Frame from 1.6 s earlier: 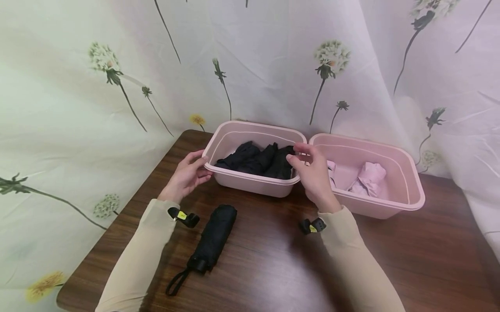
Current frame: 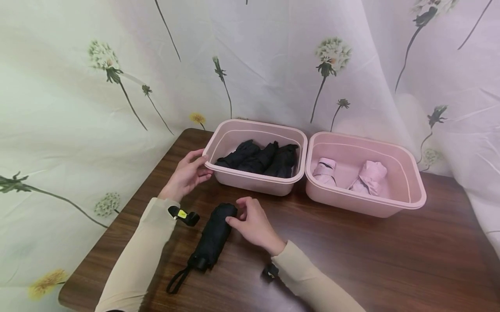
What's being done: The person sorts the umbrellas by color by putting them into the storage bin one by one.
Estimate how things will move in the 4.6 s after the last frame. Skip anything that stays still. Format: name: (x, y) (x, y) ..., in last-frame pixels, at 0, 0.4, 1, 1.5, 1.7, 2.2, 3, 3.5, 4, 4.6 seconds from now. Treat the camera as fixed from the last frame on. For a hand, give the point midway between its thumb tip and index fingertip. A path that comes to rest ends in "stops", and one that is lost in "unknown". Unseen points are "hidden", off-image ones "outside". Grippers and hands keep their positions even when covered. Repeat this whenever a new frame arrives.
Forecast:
black folded umbrella: (214, 236) (214, 236) (213, 236) (215, 238) (218, 238) (223, 237) (225, 236) (226, 236) (228, 236) (231, 231)
right hand: (223, 209) (210, 213) (204, 218) (203, 220) (206, 219) (214, 221) (217, 221) (217, 219) (219, 217) (222, 211)

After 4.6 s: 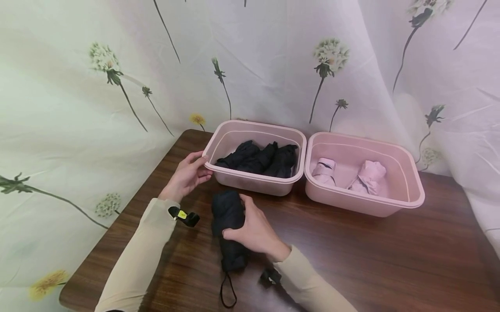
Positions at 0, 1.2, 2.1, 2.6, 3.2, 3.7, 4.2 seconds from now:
black folded umbrella: (230, 231) (243, 202) (275, 165) (282, 154) (277, 151) (276, 150) (264, 155)
right hand: (222, 211) (239, 187) (272, 154) (281, 145) (277, 143) (274, 143) unknown

